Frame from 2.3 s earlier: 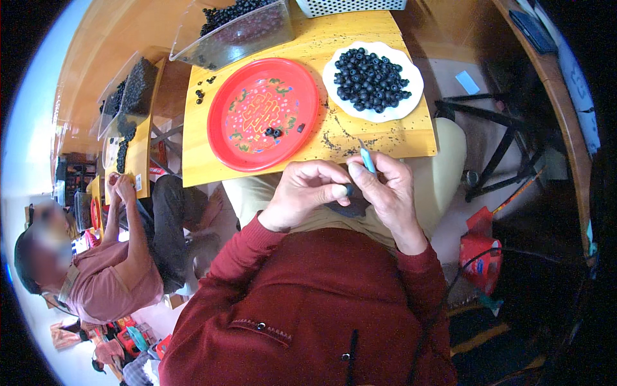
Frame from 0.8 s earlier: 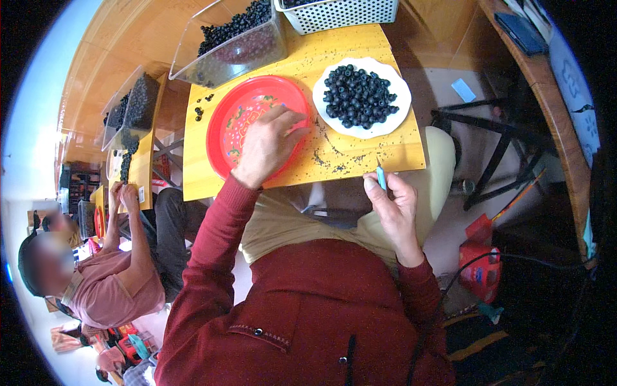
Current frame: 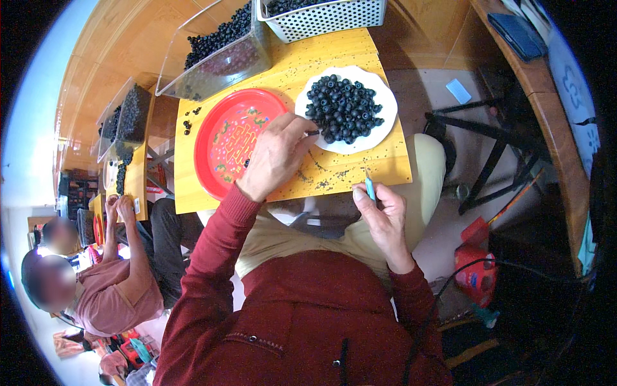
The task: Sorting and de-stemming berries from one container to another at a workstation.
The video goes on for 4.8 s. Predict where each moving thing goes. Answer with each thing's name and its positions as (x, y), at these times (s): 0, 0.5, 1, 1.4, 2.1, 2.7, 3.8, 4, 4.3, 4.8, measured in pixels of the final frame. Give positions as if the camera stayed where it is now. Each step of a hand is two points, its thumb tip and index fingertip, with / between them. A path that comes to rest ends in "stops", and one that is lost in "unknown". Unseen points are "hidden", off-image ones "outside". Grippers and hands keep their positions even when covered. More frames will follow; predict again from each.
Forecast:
teal utility knife: (370, 189) (354, 178) (349, 176) (344, 178) (316, 185) (312, 189) (351, 192) (357, 192) (367, 198) (377, 205)
dark berry: (312, 133) (326, 164) (317, 174) (303, 184) (298, 172) (295, 180) (257, 163) (261, 149) hidden hidden
left hand: (311, 142)/(312, 131) (317, 164)/(321, 157) (310, 171)/(317, 166) (299, 180)/(306, 174) (289, 169)/(299, 165) (286, 177)/(294, 171) (254, 167)/(253, 161) (261, 154)/(260, 148) (290, 155)/(290, 142) (323, 149)/(328, 138)
right hand: (357, 193)/(353, 190) (334, 182)/(335, 168) (319, 184)/(324, 169) (320, 182)/(315, 178) (311, 192)/(319, 169) (310, 197)/(316, 177) (348, 196)/(353, 182) (354, 197)/(358, 185) (364, 204)/(368, 192) (374, 212)/(377, 200)

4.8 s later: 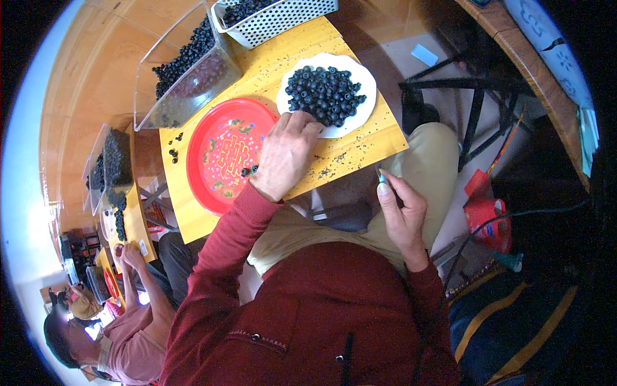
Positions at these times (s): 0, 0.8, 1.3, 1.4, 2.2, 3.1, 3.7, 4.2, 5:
teal utility knife: (382, 179) (367, 161) (356, 163) (356, 164) (366, 170) (367, 155) (370, 165) (378, 166) (390, 164)
dark berry: hidden (315, 141) (327, 154) (331, 157) (335, 163) (344, 186) (290, 162) hidden hidden
left hand: (314, 140)/(317, 127) (306, 145)/(307, 136) (316, 157)/(321, 143) (319, 161)/(326, 145) (322, 165)/(328, 156) (331, 181)/(339, 176) (285, 167)/(284, 159) (304, 153)/(299, 141) (329, 141)/(332, 130)
right hand: (381, 186)/(380, 173) (367, 170)/(363, 158) (343, 165)/(342, 144) (339, 167)/(340, 143) (352, 172)/(351, 154) (369, 162)/(367, 146) (372, 170)/(366, 155) (381, 171)/(376, 158) (394, 168)/(387, 158)

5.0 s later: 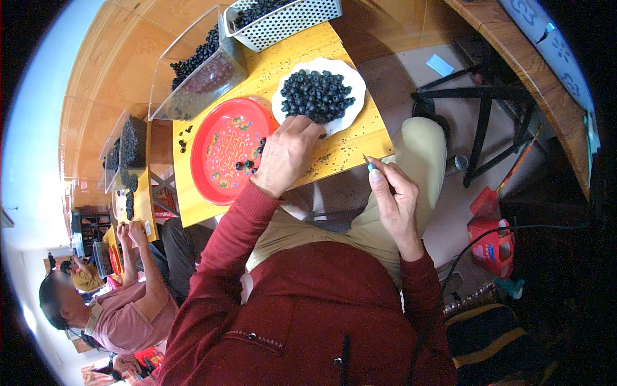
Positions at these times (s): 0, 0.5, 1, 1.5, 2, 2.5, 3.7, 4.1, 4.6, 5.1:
teal utility knife: (371, 167) (364, 166) (325, 175) (320, 180) (339, 165) (329, 183) (356, 182) (360, 181) (355, 174) (332, 166)
dark berry: hidden (313, 142) (309, 160) (311, 169) (305, 180) (316, 186) (229, 136) stops
dark berry: hidden hidden hidden hidden hidden hidden hidden hidden (306, 150) (308, 164)
left hand: (316, 142)/(320, 131) (308, 148)/(311, 137) (292, 162)/(295, 154) (293, 173)/(295, 165) (293, 186)/(292, 180) (303, 192)/(304, 184) (307, 146)/(307, 128) (303, 143)/(308, 130) (299, 156)/(305, 147) (297, 166)/(305, 155)
right hand: (373, 171)/(370, 161) (366, 171)/(361, 160) (326, 179)/(326, 168) (322, 184)/(322, 171) (341, 168)/(338, 156) (312, 191)/(310, 175) (342, 187)/(340, 179) (345, 184)/(344, 176) (340, 178)/(339, 170) (311, 170)/(311, 164)

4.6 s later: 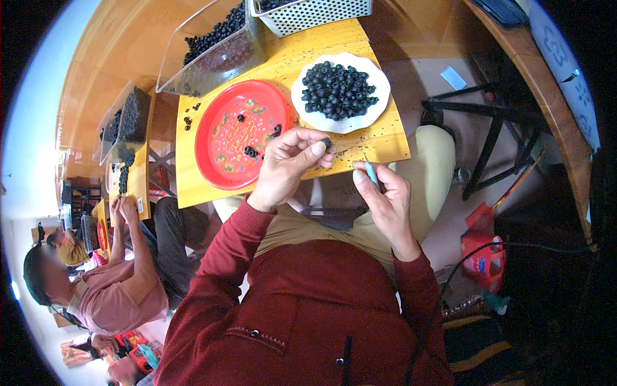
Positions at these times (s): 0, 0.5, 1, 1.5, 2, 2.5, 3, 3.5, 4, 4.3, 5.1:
teal utility knife: (371, 174) (353, 162) (349, 165) (332, 163) (313, 174) (314, 179) (318, 181) (352, 152) (348, 160) (352, 162) (363, 170)
dark berry: (326, 143) (327, 157) (318, 166) (301, 169) (298, 166) (301, 169) (304, 172) (287, 165) (290, 156) (287, 155) (262, 112)
left hand: (319, 147)/(325, 139) (315, 158)/(324, 148) (315, 171)/(319, 160) (295, 173)/(301, 163) (289, 168)/(294, 157) (292, 171)/(297, 160) (295, 174)/(300, 164) (280, 167)/(288, 160) (279, 159)/(288, 153) (277, 158)/(282, 151) (246, 124)/(244, 121)
right hand: (357, 175)/(355, 167) (331, 163)/(330, 157) (326, 167)/(323, 168) (314, 165)/(310, 171) (305, 179)/(310, 165) (309, 184)/(310, 167) (314, 187)/(316, 173) (350, 158)/(351, 148) (345, 165)/(345, 156) (349, 168)/(348, 157) (359, 176)/(357, 165)

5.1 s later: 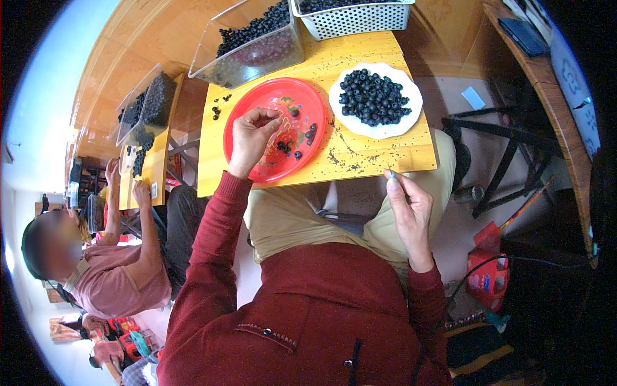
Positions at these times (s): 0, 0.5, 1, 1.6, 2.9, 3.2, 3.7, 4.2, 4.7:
teal utility knife: (393, 176) (398, 178) (407, 176) (396, 162) (356, 180) (362, 181) (374, 167) (354, 171) (358, 177)
dark berry: hidden hidden (350, 109) (360, 127) (326, 170) (324, 174) (333, 169) (336, 160) (344, 165)
left hand: (280, 120)/(278, 116) (343, 124)/(342, 112) (344, 119)/(347, 109) (350, 134)/(356, 124) (325, 172)/(332, 160) (324, 175)/(331, 164) (329, 168)/(340, 159) stops
right hand: (391, 181)/(388, 170) (396, 182)/(391, 173) (405, 181)/(399, 174) (393, 168)/(387, 160) (333, 182)/(330, 160) (337, 184)/(334, 168) (352, 167)/(354, 156) (352, 176)/(355, 158) (355, 183)/(360, 162)

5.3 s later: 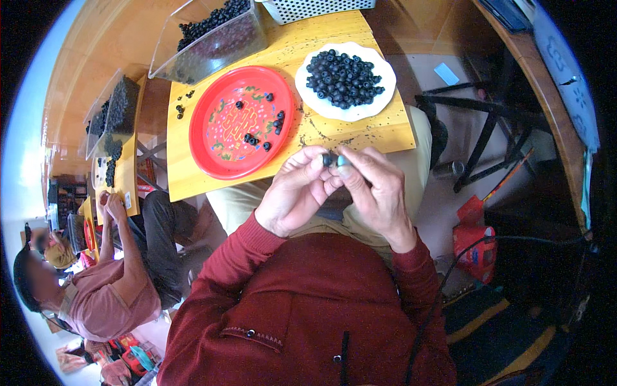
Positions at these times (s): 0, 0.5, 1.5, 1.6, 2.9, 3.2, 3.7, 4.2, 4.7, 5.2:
teal utility knife: (341, 161) (343, 163) (372, 156) (373, 156) (377, 140) (367, 135) (355, 145) (370, 142) (380, 147) (366, 155)
dark berry: (327, 159) (330, 157) hidden hidden (260, 94) stops
dark berry: hidden hidden hidden hidden (344, 121) (340, 129) (338, 136) (347, 147) (348, 152) (333, 150)
left hand: (312, 161)/(322, 152) (314, 160)/(324, 149) (271, 110)/(267, 102) (281, 112)/(276, 103) (342, 125)/(346, 116) (333, 133)/(342, 117) (329, 141)/(331, 128) (340, 154)/(345, 140) (342, 158)/(342, 147) (323, 152)/(324, 141)
right hand: (343, 169)/(343, 148) (344, 170)/(345, 148) (369, 162)/(368, 148) (370, 162)/(369, 149) (376, 146)/(371, 134) (366, 140)/(362, 129) (354, 150)/(352, 141) (354, 148)/(349, 144) (361, 147)/(355, 152) (349, 156)/(348, 144)

